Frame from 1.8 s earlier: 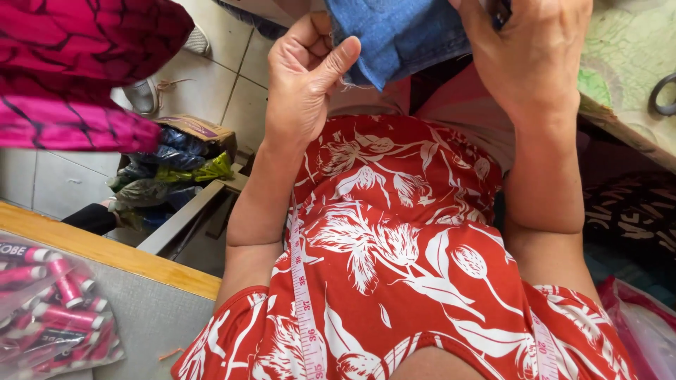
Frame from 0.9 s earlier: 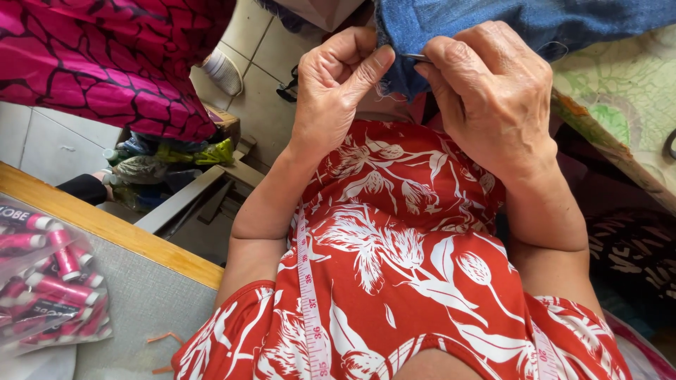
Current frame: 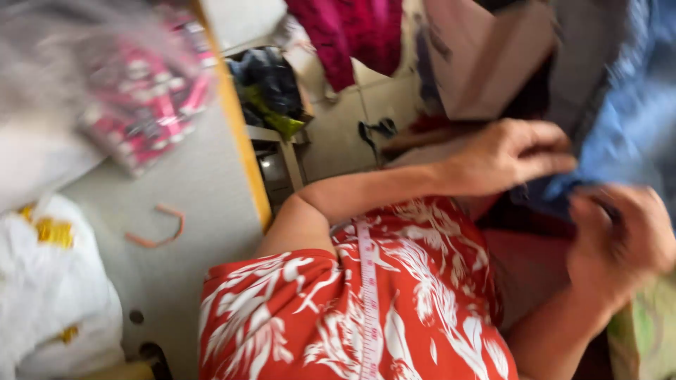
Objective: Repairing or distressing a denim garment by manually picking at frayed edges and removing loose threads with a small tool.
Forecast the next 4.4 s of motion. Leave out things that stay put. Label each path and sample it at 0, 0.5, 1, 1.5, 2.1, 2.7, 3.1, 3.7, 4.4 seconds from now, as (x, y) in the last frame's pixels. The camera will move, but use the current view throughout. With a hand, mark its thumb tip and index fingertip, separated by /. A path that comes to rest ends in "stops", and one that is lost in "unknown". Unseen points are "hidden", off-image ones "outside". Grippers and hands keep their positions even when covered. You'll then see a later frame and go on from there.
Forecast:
blue denim shorts: (634, 116) (612, 112) (621, 122) (622, 101) outside outside outside outside outside
small black thread snips: (610, 214) (580, 231) (626, 234) (674, 237) outside (528, 240) (656, 252) (650, 227) (661, 235)
left hand: (575, 167)/(568, 170) (586, 175)/(555, 177) (608, 164)/(596, 160) (627, 173)/(599, 170) (637, 190)/(608, 189) (649, 110)/(656, 103) outside/(668, 158) (667, 184)/(642, 177) (639, 183)/(663, 159)
right hand: (585, 184)/(594, 193) (579, 188)/(587, 183) (621, 189)/(618, 194) (640, 200)/(638, 203) (655, 223)/(658, 231) (510, 228)/(508, 235) (626, 208)/(653, 209) (632, 190)/(630, 197) (630, 193)/(646, 200)

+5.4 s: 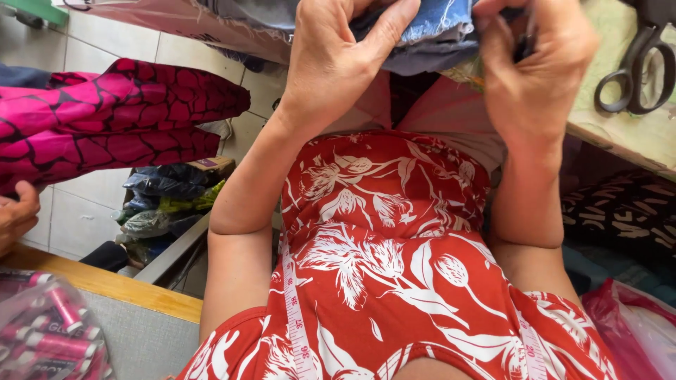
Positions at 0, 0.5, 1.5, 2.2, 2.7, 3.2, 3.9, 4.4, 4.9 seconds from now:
blue denim shorts: (433, 23) (417, 15) (420, 25) (420, 25) (414, 29) (416, 36) (414, 31) (420, 37) (417, 36)
small black thread snips: (524, 42) (460, 59) (439, 50) (428, 50) (470, 67) (478, 59) (453, 66) (482, 75) (472, 66)
left hand: (413, 1)/(418, 5) (415, 18)/(408, 27) (400, 20)/(393, 44) (400, 20)/(389, 38) (400, 18)/(383, 41) (399, 24)/(379, 45) (400, 24)/(384, 44) (399, 26)/(383, 44) (401, 26)/(395, 36)
right hand: (497, 9)/(490, 14) (427, 38)/(433, 35) (427, 48)/(437, 45) (420, 47)/(426, 40) (428, 38)/(444, 44) (463, 34)/(466, 47) (418, 47)/(438, 47) (451, 69)/(458, 71) (419, 55)/(447, 43)

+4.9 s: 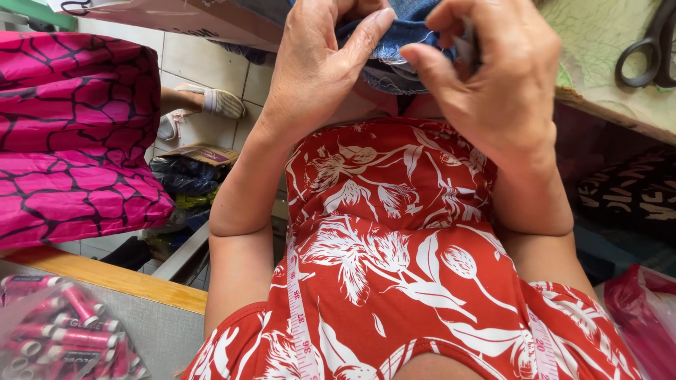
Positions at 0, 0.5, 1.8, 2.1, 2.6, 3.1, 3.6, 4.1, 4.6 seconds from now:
blue denim shorts: (410, 21) (412, 24) (400, 32) (372, 41) (378, 47) (378, 47) (366, 57) (365, 36) (365, 34)
small black thread snips: (468, 51) (482, 58) (454, 152) (489, 82) (468, 11) (471, 10) (472, 42) (368, 59) (364, 60)
left hand: (387, 14)/(382, 24) (387, 23)/(382, 18) (348, 31)/(354, 26) (287, 68)/(295, 82) (316, 78)/(316, 76) (317, 68)/(301, 74) (319, 79)/(327, 70) (338, 71)/(324, 58) (338, 70)/(328, 56)
right hand: (411, 42)/(440, 27) (452, 36)/(458, 43) (448, 155)/(453, 150) (448, 61)/(449, 52) outside/(482, 23) outside/(485, 22) (424, 31)/(455, 23) (363, 59)/(370, 55) (362, 57)/(366, 54)

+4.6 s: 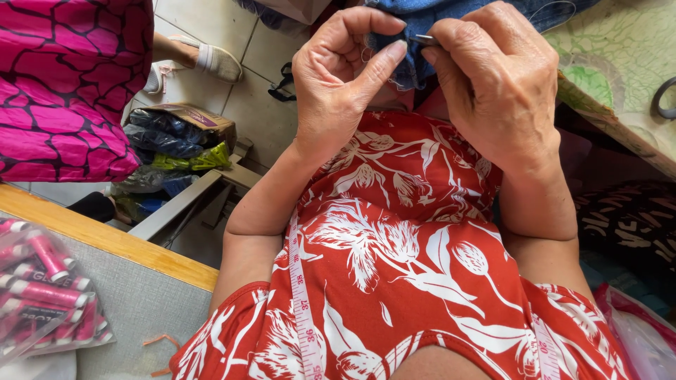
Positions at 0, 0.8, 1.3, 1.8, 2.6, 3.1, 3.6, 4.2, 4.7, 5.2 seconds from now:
blue denim shorts: (444, 13) (447, 15) (478, 26) (487, 31) (469, 22) outside outside outside outside outside
small black thread snips: (430, 41) (478, 79) (534, 81) (553, 80) (505, 97) (583, 22) (583, 10) outside outside outside
left hand: (404, 47)/(397, 28) (422, 51)/(428, 32) (436, 42)/(439, 23) (444, 34)/(447, 18) outside/(384, 23) unknown
right hand: (429, 38)/(434, 36) (403, 78)/(443, 46) (467, 64)/(500, 52) (508, 65)/(517, 69) (432, 80)/(464, 71) outside outside (569, 5)/outside outside outside

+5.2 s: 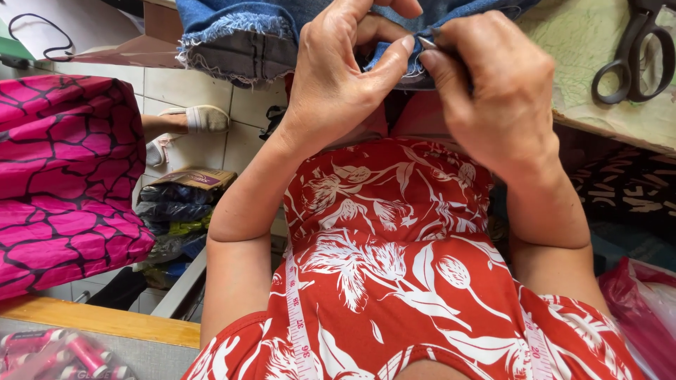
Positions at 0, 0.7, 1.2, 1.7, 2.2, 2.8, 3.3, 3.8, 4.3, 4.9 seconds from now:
blue denim shorts: (401, 17) (399, 22) (401, 29) (428, 26) outside outside outside outside outside outside
small black thread snips: (435, 44) (472, 57) (501, 67) (534, 87) (502, 43) (488, 97) (484, 91) (546, 110) (486, 120) (483, 126)
left hand: (404, 43)/(411, 20) (409, 46)/(407, 19) (410, 45)/(411, 27) (398, 55)/(418, 52) (411, 72)/(425, 58) (399, 89)/(410, 72) (423, 98)/(422, 87) (428, 95)/(437, 79) (425, 107)/(437, 100) (408, 106)/(420, 98)
right hand: (434, 44)/(443, 42) (421, 45)/(443, 45) (469, 38)/(481, 48) (471, 52)/(481, 59) (444, 41)/(455, 28) (461, 67)/(458, 82) (456, 68)/(463, 69) (494, 87)/(504, 84) (437, 101)/(448, 93) (462, 106)/(464, 103)

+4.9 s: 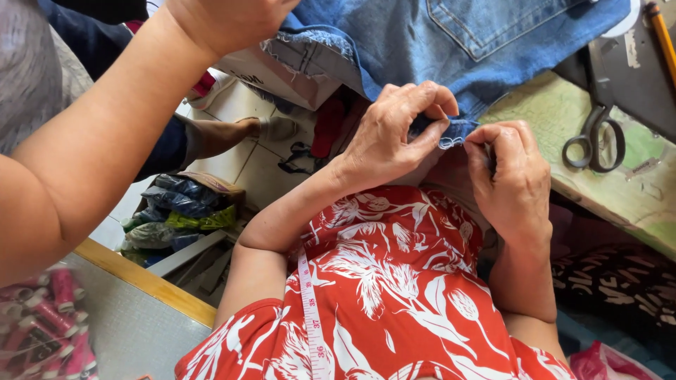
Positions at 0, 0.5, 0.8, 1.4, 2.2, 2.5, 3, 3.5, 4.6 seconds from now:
blue denim shorts: (444, 37) (448, 70) (426, 69) (427, 61) (450, 65) (417, 64) (415, 91) (446, 56) outside
small black thread snips: (490, 158) (515, 162) (501, 157) (488, 163) (497, 162) (500, 162) (430, 171) (421, 158) (492, 101)
left hand: (438, 125)/(449, 117) (446, 123)/(453, 114) (449, 128)/(455, 121) (440, 132)/(450, 121) (435, 103)/(426, 91) (415, 115)/(423, 107) (398, 119)/(411, 113) (398, 118)/(406, 103) (424, 55)/(438, 44)
right hand: (476, 141)/(478, 138) (491, 132)/(489, 127) (461, 138)/(480, 132) (464, 139)/(466, 141) (483, 155)/(471, 147) (454, 147)/(469, 134) (422, 149)/(418, 140) (411, 141)/(405, 135) (476, 83)/(479, 77)

